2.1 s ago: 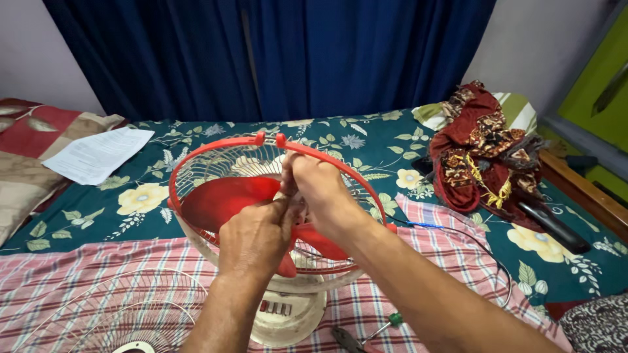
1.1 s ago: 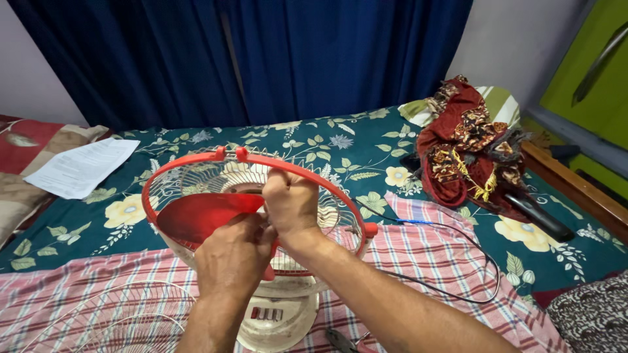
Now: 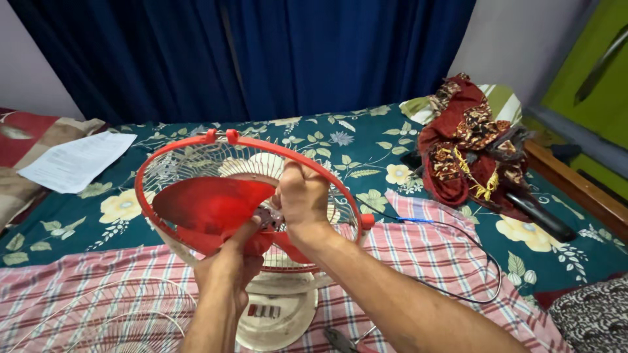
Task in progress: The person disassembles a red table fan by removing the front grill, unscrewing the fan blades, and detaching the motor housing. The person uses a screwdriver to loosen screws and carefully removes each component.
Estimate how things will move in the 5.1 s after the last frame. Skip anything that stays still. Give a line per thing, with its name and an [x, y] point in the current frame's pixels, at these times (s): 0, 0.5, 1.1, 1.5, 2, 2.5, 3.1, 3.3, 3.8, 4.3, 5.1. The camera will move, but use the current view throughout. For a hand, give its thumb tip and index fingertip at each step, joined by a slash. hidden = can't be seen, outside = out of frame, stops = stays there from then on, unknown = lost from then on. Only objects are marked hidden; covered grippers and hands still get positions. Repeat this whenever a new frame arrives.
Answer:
left hand: [256, 221]/[248, 233] [257, 224]/[254, 241] [257, 225]/[255, 242] [259, 225]/[265, 246] [263, 227]/[259, 237] [260, 227]/[260, 243] [264, 224]/[264, 243] [263, 224]/[266, 251] [265, 212]/[244, 229] [265, 207]/[253, 211] [270, 204]/[266, 219]
right hand: [289, 163]/[283, 185] [287, 167]/[280, 195] [284, 168]/[282, 195] [270, 208]/[285, 211] [297, 232]/[294, 230] [302, 234]/[284, 229] [283, 229]/[285, 213] [283, 222]/[281, 220] [273, 215]/[270, 208] [280, 220]/[283, 213] [284, 218]/[292, 217]

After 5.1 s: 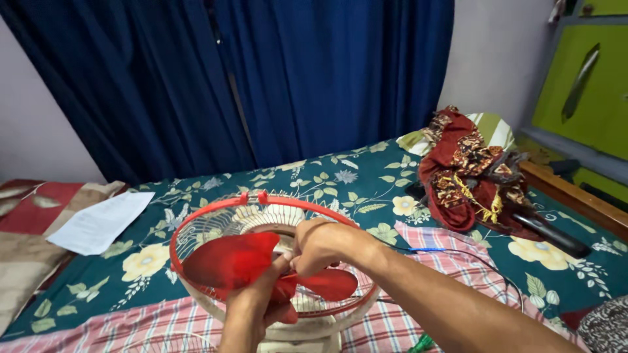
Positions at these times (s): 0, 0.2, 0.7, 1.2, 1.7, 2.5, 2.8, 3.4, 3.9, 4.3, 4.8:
red and white table fan: [267, 260] [266, 260] [267, 262] [265, 266] [260, 268] [261, 270] stops
left hand: [284, 256]/[281, 270] [284, 259]/[280, 272] [284, 260]/[283, 275] [283, 263]/[270, 274] [277, 269]/[274, 277] [281, 271]/[274, 282] [283, 269]/[279, 282] stops
right hand: [299, 269]/[306, 267] [298, 271]/[309, 268] [297, 274]/[320, 260] [297, 278]/[306, 265] [298, 284]/[303, 271] [303, 285]/[311, 277] stops

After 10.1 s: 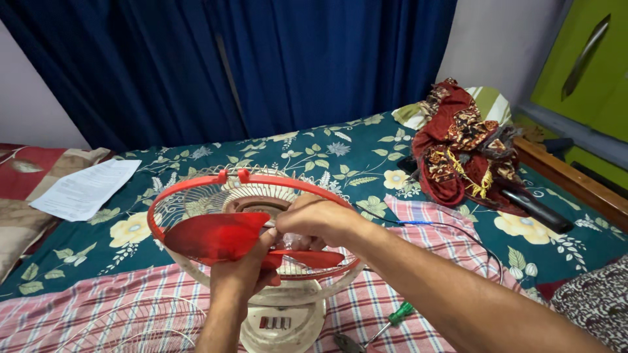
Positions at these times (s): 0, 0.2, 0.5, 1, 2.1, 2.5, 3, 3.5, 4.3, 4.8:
right hand: [277, 224]/[282, 237] [281, 222]/[290, 232] [290, 204]/[285, 212] [271, 226]/[296, 226] [283, 246]/[313, 254] [287, 250]/[315, 254] [285, 251]/[312, 253] [286, 247]/[296, 244] [285, 247]/[290, 238] [286, 251]/[309, 247]

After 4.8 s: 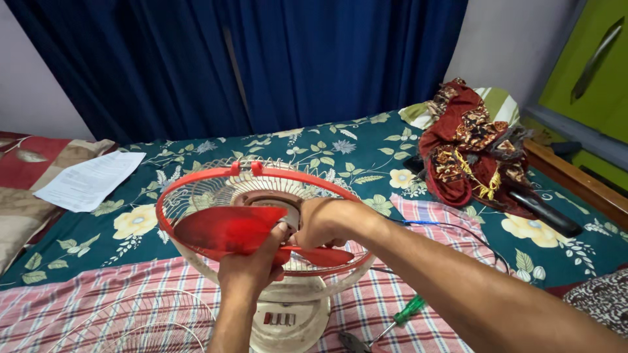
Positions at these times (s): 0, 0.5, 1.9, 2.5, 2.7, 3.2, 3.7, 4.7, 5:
red and white table fan: [265, 228] [264, 236] [263, 229] [263, 224] [263, 225] [262, 230] [264, 236] [260, 243] [259, 243]
small clear-handled screwdriver: hidden [291, 246] [291, 234] [292, 231] [306, 227] [310, 233] [305, 233] [294, 247] [297, 249]
left hand: [283, 227]/[275, 236] [279, 235]/[276, 249] [278, 228]/[275, 240] [277, 224]/[271, 235] [278, 225]/[272, 236] [279, 228]/[277, 239] [271, 234]/[279, 250] [279, 227]/[277, 227] [271, 242]/[266, 229]
right hand: [292, 244]/[314, 241] [297, 240]/[298, 236] [295, 228]/[301, 233] [286, 240]/[294, 225] [286, 234]/[302, 223] [304, 237]/[303, 227] [311, 235]/[311, 218] [304, 252]/[307, 241] [306, 250]/[308, 238]

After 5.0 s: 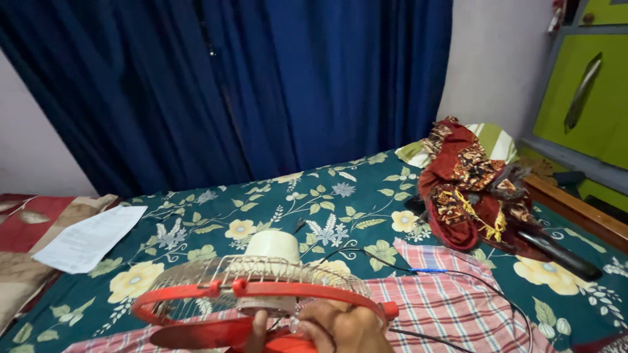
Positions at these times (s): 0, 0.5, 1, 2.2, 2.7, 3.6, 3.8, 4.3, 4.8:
red and white table fan: [258, 310] [263, 309] [264, 311] [256, 306] [255, 300] stops
small clear-handled screwdriver: [295, 328] [288, 329] [291, 329] [288, 309] [287, 306] [284, 305] [286, 304] [283, 306] [282, 306]
left hand: [271, 309]/[266, 293] [271, 327]/[262, 314] [278, 335]/[272, 310] [269, 308]/[272, 313] [266, 303]/[271, 315] stops
right hand: [305, 328]/[307, 313] [300, 333]/[299, 317] [304, 332]/[300, 321] [289, 299]/[292, 281] [284, 295]/[293, 284] [284, 296]/[288, 286] [289, 299]/[280, 289] [284, 297]/[285, 286] [283, 298]/[282, 293]

